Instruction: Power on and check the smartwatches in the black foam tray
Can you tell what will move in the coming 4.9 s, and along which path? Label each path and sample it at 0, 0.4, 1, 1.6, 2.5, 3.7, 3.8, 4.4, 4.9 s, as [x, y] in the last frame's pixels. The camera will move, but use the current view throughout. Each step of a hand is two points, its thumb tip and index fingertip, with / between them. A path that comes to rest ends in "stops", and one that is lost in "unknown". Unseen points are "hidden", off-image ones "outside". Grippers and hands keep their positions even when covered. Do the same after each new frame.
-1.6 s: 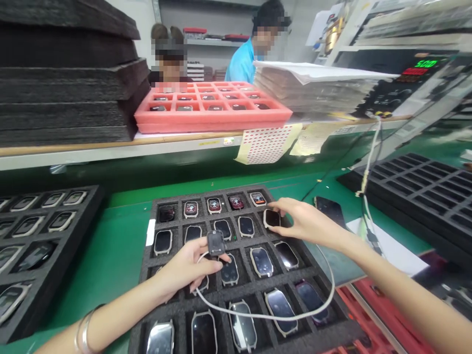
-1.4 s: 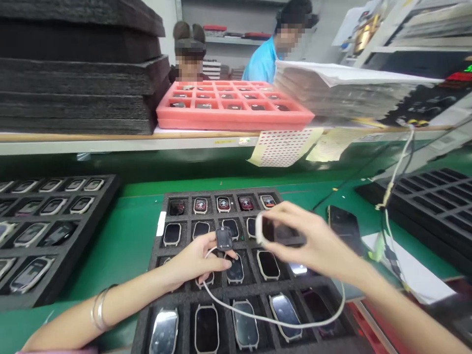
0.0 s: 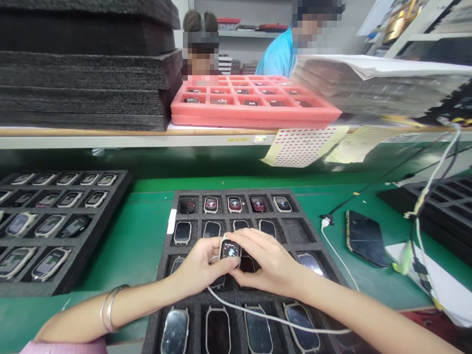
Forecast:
black charging dock with white cable: [225, 258] [227, 258] [230, 260] [240, 259] [229, 258] [228, 260] [228, 261] [230, 263] [237, 256]
silver smartwatch: [231, 252] [233, 253] [237, 258] [312, 231] [301, 231] stops
silver smartwatch: [268, 229] [268, 229] [268, 229] [268, 229] [235, 249] [234, 256] [234, 256] [236, 260] [270, 229]
left hand: [240, 260]/[238, 258] [242, 262]/[239, 260] [245, 266]/[242, 265] [254, 288]/[250, 268] [253, 279]/[248, 256] [244, 264]/[247, 260] [243, 266]/[247, 261] [245, 269]/[249, 264] [252, 282]/[249, 266]
right hand: [235, 262]/[226, 238] [230, 272]/[228, 238] [235, 274]/[232, 243] [307, 239]/[299, 220] [241, 263]/[231, 244] [235, 268]/[229, 244] [234, 270]/[230, 245] [235, 272]/[232, 250] [270, 238]/[265, 222]

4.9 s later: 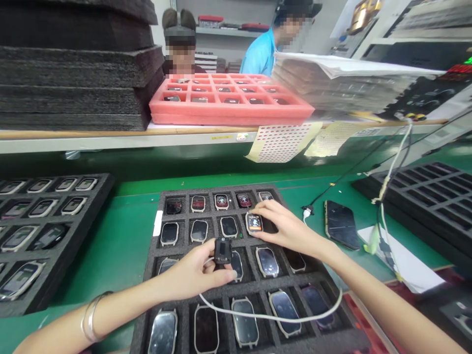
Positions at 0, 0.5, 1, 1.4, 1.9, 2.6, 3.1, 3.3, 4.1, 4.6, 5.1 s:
black charging dock with white cable: [223, 251] [220, 245] [214, 247] [214, 252] [211, 252] [217, 264] [211, 263] [204, 252] [194, 261] stops
silver smartwatch: [229, 226] [228, 225] [219, 237] [219, 246] [216, 246] [230, 220] stops
silver smartwatch: [198, 231] [198, 231] [198, 231] [198, 231] [198, 231] [198, 231] [197, 228] [206, 220] [196, 254] stops
left hand: [236, 274]/[235, 259] [233, 265]/[231, 251] [229, 253]/[227, 243] [228, 252]/[228, 252] [225, 252]/[225, 250] [230, 290]/[230, 271] [223, 282]/[224, 265] [215, 262]/[216, 255] [208, 256]/[209, 258] [207, 261]/[211, 258] [210, 260]/[213, 259]
right hand: [255, 231]/[250, 216] [230, 234]/[225, 221] [223, 249]/[208, 232] [218, 264]/[210, 235] [217, 261]/[206, 232] [229, 229]/[224, 213] [197, 240]/[201, 230] [203, 229]/[204, 212] [200, 265]/[192, 246] [202, 267]/[191, 244] [199, 272]/[191, 243]

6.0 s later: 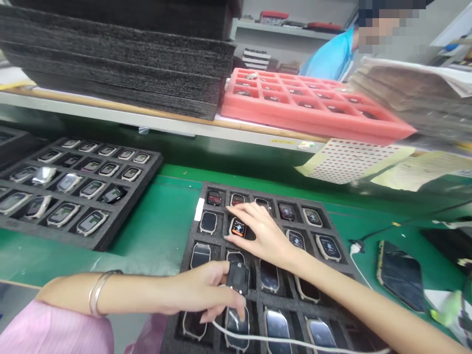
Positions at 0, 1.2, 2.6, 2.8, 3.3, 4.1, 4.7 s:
black charging dock with white cable: [237, 278] [226, 276] [225, 279] [225, 279] [237, 298] [232, 302] [226, 284]
silver smartwatch: [209, 222] [231, 270] [230, 274] [230, 274] [217, 219] [215, 215] [215, 215]
silver smartwatch: [201, 256] [201, 256] [201, 256] [201, 256] [201, 256] [202, 243] [210, 243]
left hand: [246, 301]/[246, 292] [241, 281]/[237, 275] [239, 282]/[239, 279] [240, 282]/[238, 280] outside/[248, 317] outside/[240, 323] [239, 325]/[237, 303]
right hand: [228, 233]/[225, 209] [232, 282]/[222, 259] [230, 293]/[224, 255] [228, 291]/[224, 256] [216, 231]/[215, 211] [220, 259]/[213, 243] [208, 246]/[206, 241]

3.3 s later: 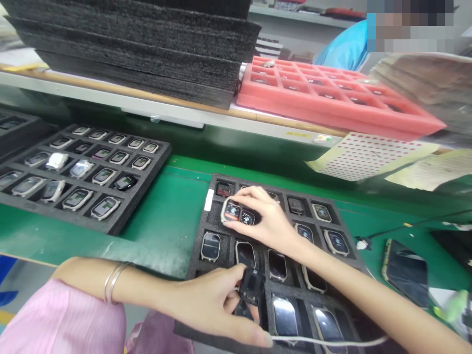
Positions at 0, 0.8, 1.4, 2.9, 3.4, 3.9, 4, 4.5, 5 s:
black charging dock with white cable: [251, 286] [246, 289] [241, 273] [242, 264] [243, 261] [238, 250] stops
silver smartwatch: [232, 210] [230, 200] stops
silver smartwatch: [211, 246] [215, 233] [221, 234] [247, 259] [247, 255] [246, 243] [243, 242] [242, 244] [249, 242]
left hand: outside/[262, 304] [253, 339]/[255, 309] [255, 311]/[251, 291] [258, 269]/[247, 273] [259, 262]/[250, 263] [261, 264]/[251, 251] [258, 257]/[250, 251] [254, 251]/[247, 250] [262, 281]/[254, 245]
right hand: [229, 222]/[228, 202] [234, 249]/[227, 234] [220, 236]/[218, 232] unknown

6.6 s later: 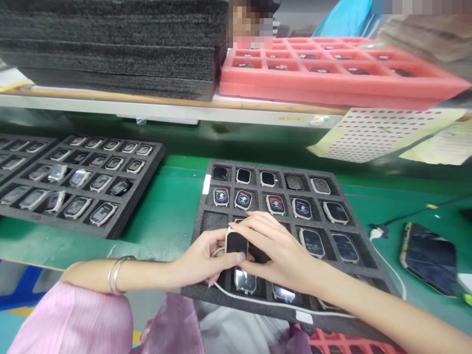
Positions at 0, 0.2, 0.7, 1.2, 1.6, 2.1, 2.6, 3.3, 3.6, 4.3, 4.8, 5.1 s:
black charging dock with white cable: [231, 250] [234, 247] [232, 236] [229, 243] [229, 246] [230, 245] [230, 243] [244, 267] [242, 261] [247, 259] stops
silver smartwatch: [237, 244] [240, 236] [245, 227] [235, 237] [234, 241] [234, 239] [234, 238] [220, 227] stops
silver smartwatch: hidden hidden hidden hidden hidden hidden hidden hidden [241, 236] [246, 245] [251, 253] [250, 254]
left hand: [248, 255]/[246, 249] [251, 262]/[246, 250] [232, 227]/[235, 256] [246, 245]/[240, 252] [243, 249]/[238, 255] [239, 246]/[240, 259] [240, 244]/[240, 254] [253, 297]/[251, 283] [255, 282]/[250, 271] [304, 252]/[293, 245] [272, 264]/[257, 268] [268, 264]/[256, 266]
right hand: [239, 250]/[228, 229] [243, 248]/[232, 223] [242, 241]/[236, 219] [237, 245]/[229, 225] [234, 253]/[227, 227] [238, 254]/[227, 225] [238, 247]/[225, 220] [228, 234]/[224, 220] [244, 245]/[245, 239] [257, 268]/[241, 245] [259, 270]/[249, 244] [256, 271]/[244, 243]

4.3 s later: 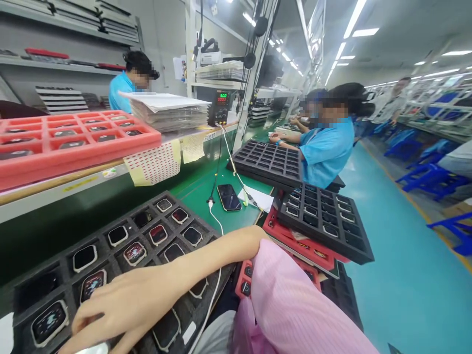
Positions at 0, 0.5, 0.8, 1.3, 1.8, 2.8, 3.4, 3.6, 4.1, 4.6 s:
black charging dock with white cable: outside [82, 350] outside outside outside [130, 310] [115, 316] [109, 322] [110, 325] [116, 314]
silver smartwatch: [107, 321] [110, 326] [107, 331] [105, 333] [106, 329] [106, 307] stops
silver smartwatch: hidden hidden hidden hidden hidden [145, 275] [118, 303] [109, 311] [112, 314] [120, 280]
left hand: [144, 270]/[150, 265] [100, 328]/[104, 344] [90, 338]/[98, 346] [88, 333]/[97, 342] [92, 337]/[102, 336] [141, 318]/[146, 324] [130, 307]/[134, 302] [122, 304]/[128, 311] [123, 309]/[131, 311] [134, 317]/[140, 298]
right hand: [94, 351]/[67, 350] [101, 347]/[76, 337] outside/[64, 346] outside/[61, 340] outside/[60, 341] [143, 288]/[145, 273] [127, 310]/[104, 303] [114, 322]/[100, 306] [119, 330]/[94, 306] [123, 303]/[105, 280]

